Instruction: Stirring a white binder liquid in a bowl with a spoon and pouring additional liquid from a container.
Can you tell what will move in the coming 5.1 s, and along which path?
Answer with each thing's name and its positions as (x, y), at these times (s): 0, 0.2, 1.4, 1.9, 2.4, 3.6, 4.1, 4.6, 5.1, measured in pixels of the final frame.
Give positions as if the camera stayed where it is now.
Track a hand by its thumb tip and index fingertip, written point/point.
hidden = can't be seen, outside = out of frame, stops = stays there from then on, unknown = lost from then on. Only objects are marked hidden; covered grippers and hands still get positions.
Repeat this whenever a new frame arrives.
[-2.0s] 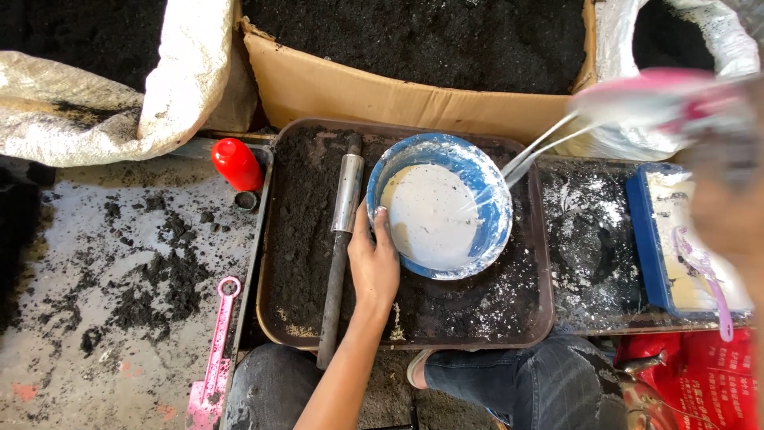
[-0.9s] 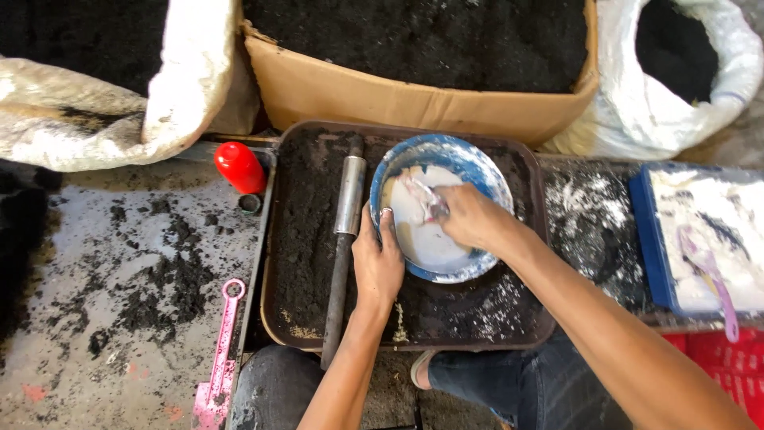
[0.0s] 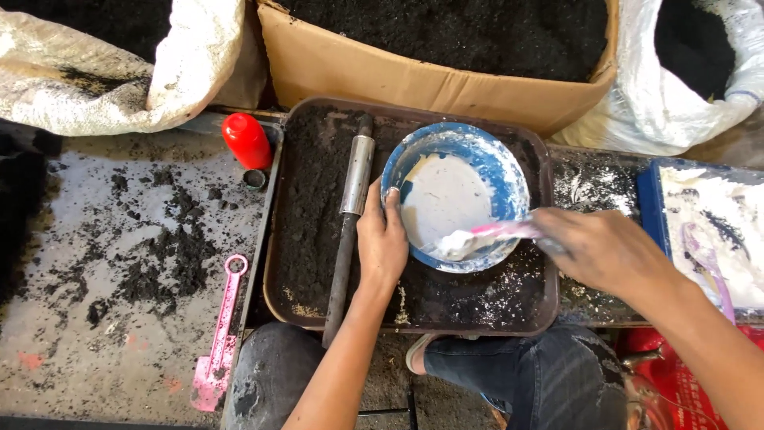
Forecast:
pink spoon coated in white binder: (492, 234) (536, 209) hidden hidden hidden (420, 211) (477, 246) (570, 174) (666, 133)
left hand: (391, 193)/(388, 176) (393, 193)/(387, 175) (393, 193)/(388, 175) (391, 193)/(388, 175) (393, 191)/(389, 174) (381, 192)/(378, 179) (395, 197)/(399, 182) (387, 191)/(374, 175) (386, 191)/(370, 177)
right hand: (548, 236)/(527, 221) (596, 219)/(585, 208) unknown

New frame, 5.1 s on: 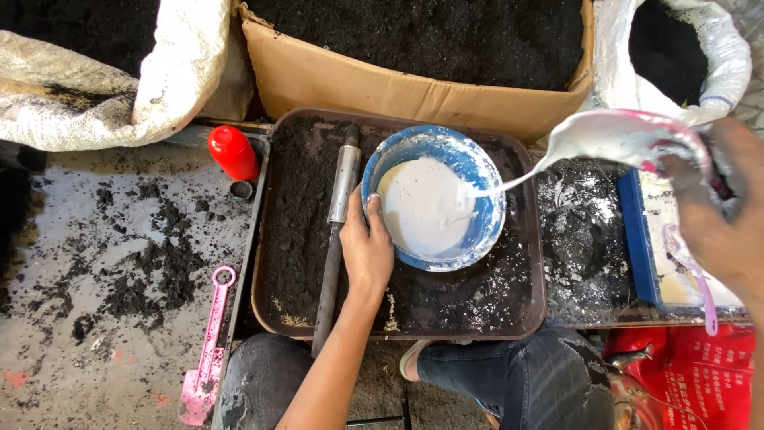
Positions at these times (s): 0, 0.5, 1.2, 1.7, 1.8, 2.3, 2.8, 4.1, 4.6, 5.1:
blue plastic bowl: (433, 198) (436, 200) (442, 202) (444, 204) (446, 205) (456, 204) stops
pink spoon coated in white binder: (639, 140) (550, 156) (467, 171) (464, 216) (451, 229) (448, 239) (510, 187) hidden hidden (646, 120)
left hand: (373, 200)/(358, 186) (373, 202)/(367, 185) (425, 243)/(385, 226) (411, 230)/(387, 232) (404, 230)/(387, 232) (406, 219)/(384, 221) (414, 223)/(395, 211) (411, 222)/(391, 213) (416, 222)/(394, 213) (413, 221)/(390, 208)

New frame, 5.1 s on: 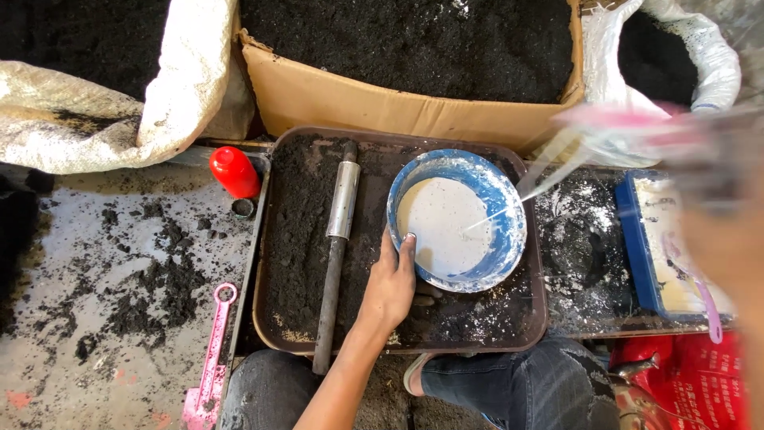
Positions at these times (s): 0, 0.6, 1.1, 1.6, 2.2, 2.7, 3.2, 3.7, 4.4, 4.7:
pink spoon coated in white binder: (633, 134) (462, 189) (430, 240) (495, 255) (677, 160) (661, 156) (641, 150) (466, 195) (426, 232) (440, 264)
left hand: (409, 237)/(386, 224) (401, 227)/(388, 216) (388, 226)/(387, 216) (393, 229)/(401, 235) (394, 229)/(400, 230) (396, 229)/(400, 233) (399, 228)/(390, 217) (408, 223)/(383, 215) (394, 227)/(382, 219) (403, 230)/(396, 222)
right hand: (678, 163)/(665, 139) (485, 217)/(485, 211) (460, 250)/(442, 232) (550, 266)/(529, 248) (719, 185)/(717, 181) unknown

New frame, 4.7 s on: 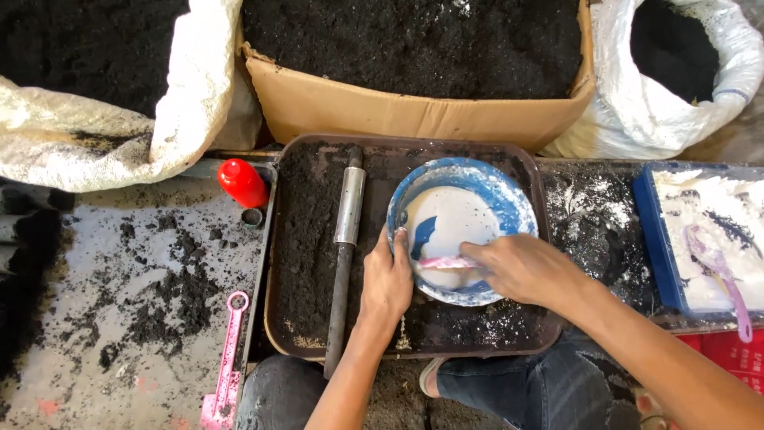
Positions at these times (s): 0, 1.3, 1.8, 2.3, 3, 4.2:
blue plastic bowl: (462, 231) (447, 215) stops
pink spoon coated in white binder: (448, 265) (630, 153) (585, 149) (471, 188) (433, 202) (498, 249)
left hand: (407, 234)/(401, 224) (395, 230)/(384, 212) (397, 229)/(376, 213) (398, 229)/(381, 219) (394, 227)/(379, 216) (390, 228)/(386, 210)
right hand: (486, 268)/(465, 251) (655, 163)/(672, 150) (615, 169)/(613, 155) (495, 212)/(499, 213) (454, 220)/(456, 215) (547, 251)/(529, 242)

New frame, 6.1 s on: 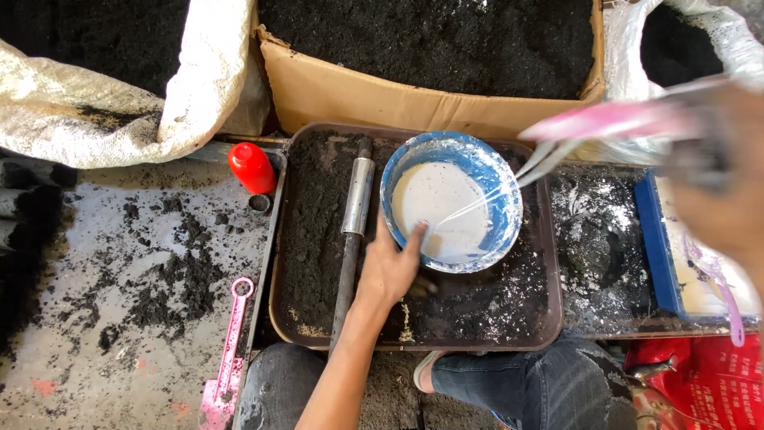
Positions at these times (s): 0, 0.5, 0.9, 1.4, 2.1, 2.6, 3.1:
blue plastic bowl: (451, 202) (451, 200) (465, 216) (468, 219) (473, 202) (479, 208) (470, 215)
pink spoon coated in white binder: (615, 123) (476, 176) (498, 218) (481, 248) (456, 228) (473, 201) (513, 177)
left hand: (425, 230)/(388, 210) (430, 239)/(389, 220) (435, 241)/(401, 226) (419, 231)/(400, 222) (419, 224)/(401, 211) (421, 236)/(413, 228) (421, 231)/(420, 224)
right hand: (613, 148)/(621, 124) (507, 173)/(513, 182) (525, 220)/(536, 220) (496, 251)/(500, 253) (454, 232)/(452, 237) (480, 214)/(475, 228) (536, 203)/(531, 209)

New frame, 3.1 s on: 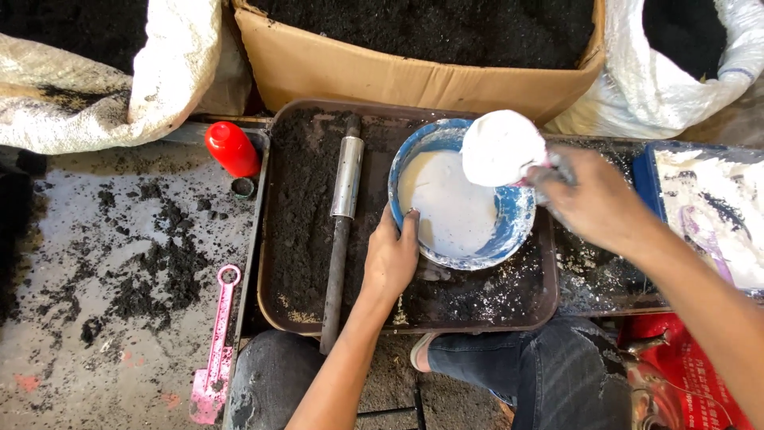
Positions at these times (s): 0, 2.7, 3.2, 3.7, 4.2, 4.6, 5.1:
pink spoon coated in white binder: (507, 153) hidden hidden (489, 167) (446, 172) (434, 206) (468, 241)
left hand: (411, 213)/(410, 206) (419, 209)/(395, 202) (428, 211)/(402, 202) (436, 207)/(402, 193) (428, 198)/(401, 187) (402, 202)/(386, 197) (410, 203)/(406, 201)

